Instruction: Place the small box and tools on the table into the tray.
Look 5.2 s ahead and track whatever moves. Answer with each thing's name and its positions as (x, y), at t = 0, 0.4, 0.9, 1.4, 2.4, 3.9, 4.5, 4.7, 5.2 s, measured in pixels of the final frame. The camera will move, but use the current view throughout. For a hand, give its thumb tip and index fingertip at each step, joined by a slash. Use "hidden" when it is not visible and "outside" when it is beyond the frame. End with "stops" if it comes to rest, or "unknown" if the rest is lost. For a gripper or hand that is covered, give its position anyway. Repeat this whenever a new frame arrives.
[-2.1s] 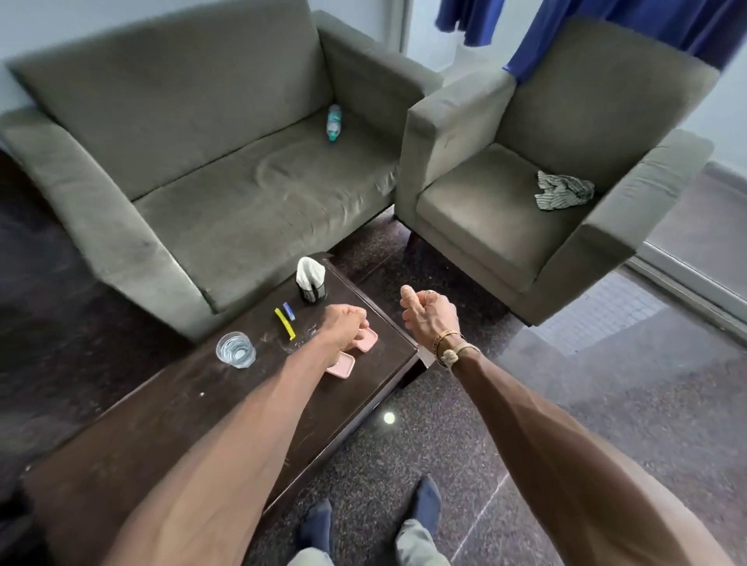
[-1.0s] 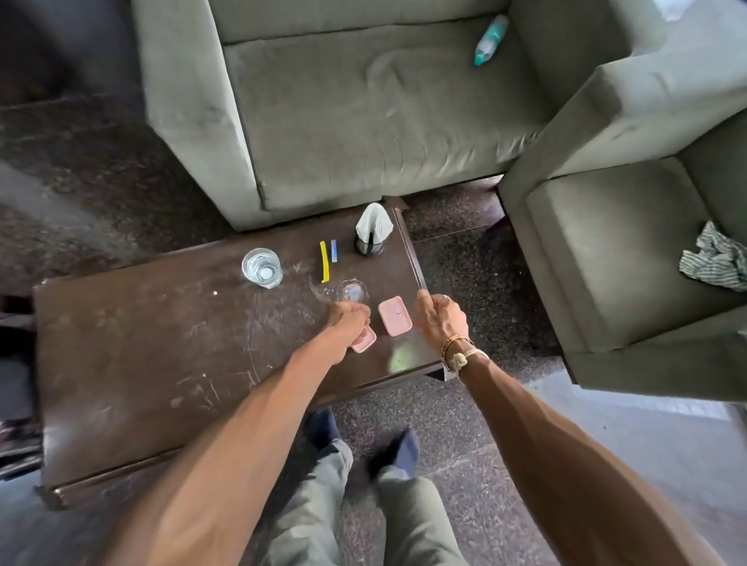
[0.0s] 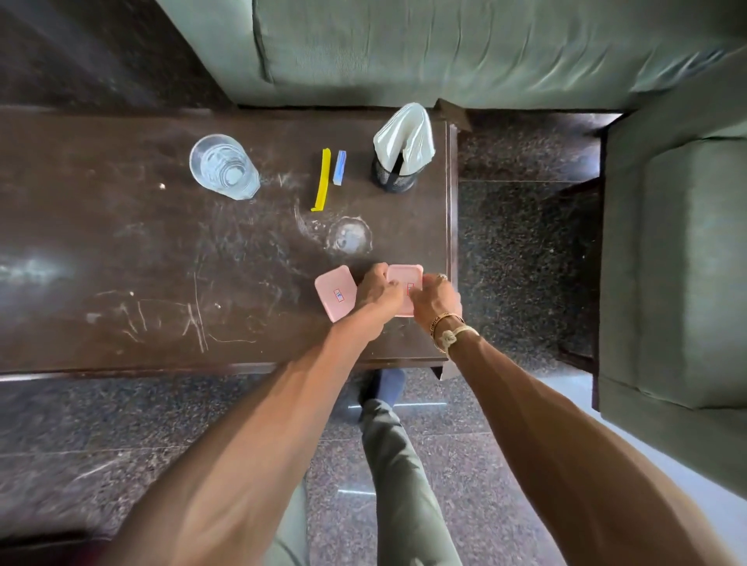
small pink box: (404, 287) (367, 254) outside hidden hidden outside outside outside outside
left hand: (391, 283)/(393, 277) (340, 257)/(346, 224) outside unknown
right hand: (415, 288)/(413, 287) (382, 249)/(378, 241) outside outside outside outside outside outside outside

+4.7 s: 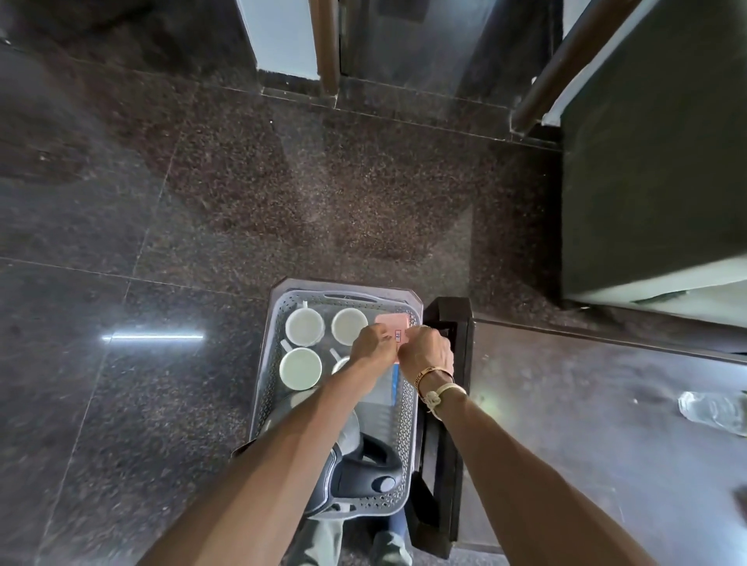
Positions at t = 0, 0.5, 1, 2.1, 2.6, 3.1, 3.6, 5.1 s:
small pink box: (393, 329) (404, 346) (397, 351) stops
left hand: (383, 342)/(390, 332) (398, 342)/(407, 342) (662, 434)/(645, 419) outside outside outside outside outside
right hand: (409, 349)/(402, 334) (427, 370)/(416, 367) (657, 444)/(637, 459) outside outside outside outside outside

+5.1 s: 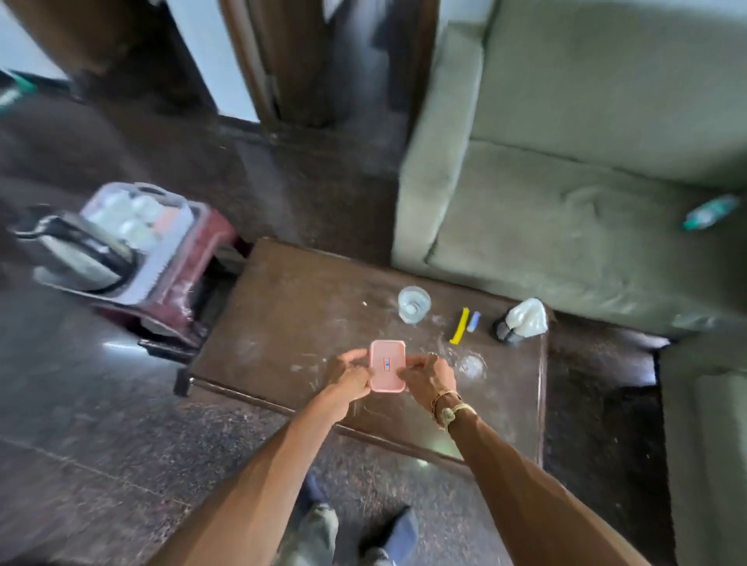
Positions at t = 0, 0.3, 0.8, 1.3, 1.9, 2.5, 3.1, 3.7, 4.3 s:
small pink box: (388, 365) (271, 313) (83, 298) (45, 267) (115, 214) (165, 212) (170, 215) stops
left hand: (372, 377)/(370, 355) (245, 331)/(252, 313) (49, 314)/(57, 295) (6, 271)/(16, 259) (85, 215)/(99, 204) (139, 207)/(154, 202) (144, 208)/(153, 204) (158, 175)/(160, 169) (199, 255)/(196, 253)
right hand: (399, 375)/(397, 366) (281, 323)/(281, 316) (86, 312)/(89, 299) (48, 272)/(54, 261) (108, 217)/(113, 212) (165, 211)/(169, 207) (165, 216)/(175, 214) (158, 189)/(170, 194) (218, 290)/(244, 285)

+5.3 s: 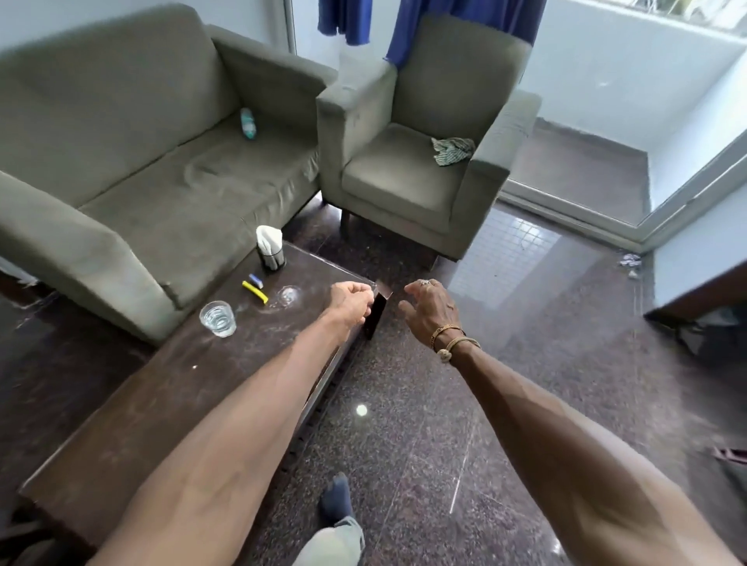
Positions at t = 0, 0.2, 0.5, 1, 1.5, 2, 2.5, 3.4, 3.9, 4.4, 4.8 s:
long yellow clip: (256, 292) (256, 292) (256, 292) (256, 292) (256, 292) (256, 292) (256, 292) (251, 287) (253, 280) (188, 283) (119, 434)
left hand: (369, 301)/(373, 293) (374, 257)/(378, 249) (362, 237)/(366, 230) (330, 235)/(333, 227) (275, 269)/(276, 260) (250, 272)/(249, 265) (265, 296)/(265, 293) (256, 296)/(254, 294) (256, 290)/(257, 282) (194, 299)/(189, 289) (128, 453)/(120, 436)
right hand: (404, 302)/(406, 292) (411, 261)/(413, 252) (397, 236)/(400, 228) (361, 223)/(360, 216) (304, 249)/(302, 247) (277, 252)/(274, 251) (284, 274)/(278, 278) (266, 294)/(259, 300) (265, 286)/(258, 287) (203, 284)/(206, 294) (143, 424)/(144, 440)

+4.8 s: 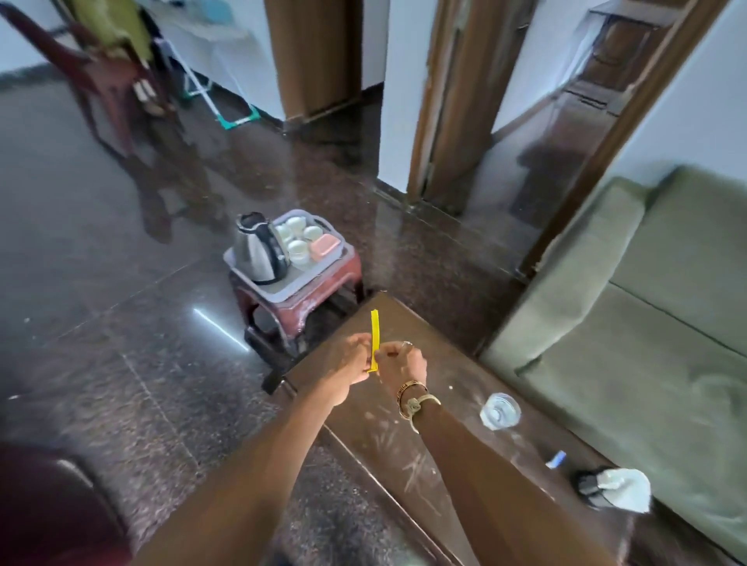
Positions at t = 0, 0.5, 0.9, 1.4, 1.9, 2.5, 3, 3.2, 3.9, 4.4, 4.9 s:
long yellow clip: (375, 341) (244, 298) (251, 266) (293, 234) (312, 238) (310, 262) (306, 267) (304, 269) (297, 276) stops
left hand: (362, 347)/(377, 341) (239, 309)/(249, 301) (240, 270)/(250, 268) (284, 238)/(296, 237) (301, 235)/(308, 242) (303, 255)/(301, 261) (305, 242)/(307, 247) (310, 237)/(313, 247) (357, 326)/(354, 329) (426, 512)/(430, 521) outside
right hand: (381, 355)/(371, 356) (243, 312)/(238, 312) (252, 274)/(245, 277) (290, 240)/(287, 241) (302, 240)/(304, 242) (304, 270)/(302, 268) (307, 258)/(306, 259) (308, 253)/(308, 251) (356, 356)/(353, 349) (430, 555)/(443, 543) outside

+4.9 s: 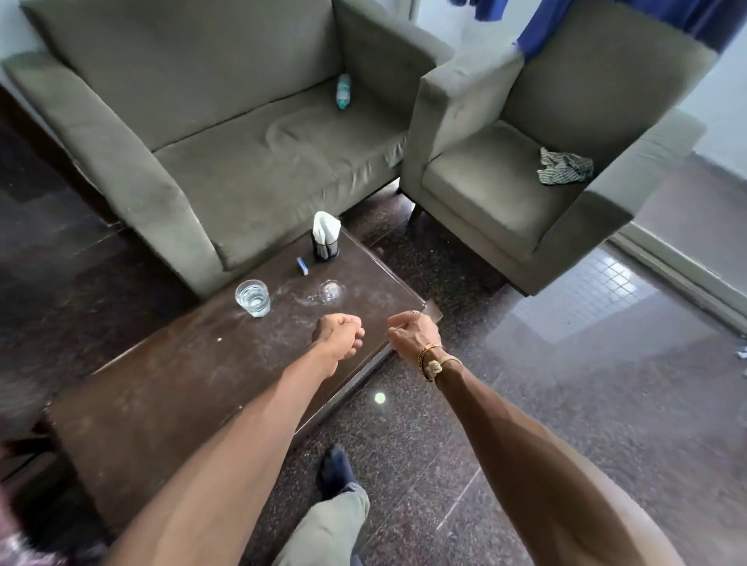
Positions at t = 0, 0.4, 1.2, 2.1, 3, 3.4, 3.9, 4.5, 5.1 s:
short blue clip: (302, 266) (302, 266) (302, 266) (301, 263) (265, 262) (209, 334) outside outside outside
left hand: (356, 326)/(364, 325) (339, 261)/(344, 255) (310, 275)/(312, 271) (299, 269)/(298, 266) (239, 255)/(266, 262) (164, 340)/(212, 323) outside outside outside
right hand: (392, 335)/(386, 326) (376, 258)/(370, 253) (337, 267)/(332, 268) (306, 270)/(302, 271) (273, 257)/(265, 266) (215, 322)/(209, 342) (70, 555)/outside outside outside

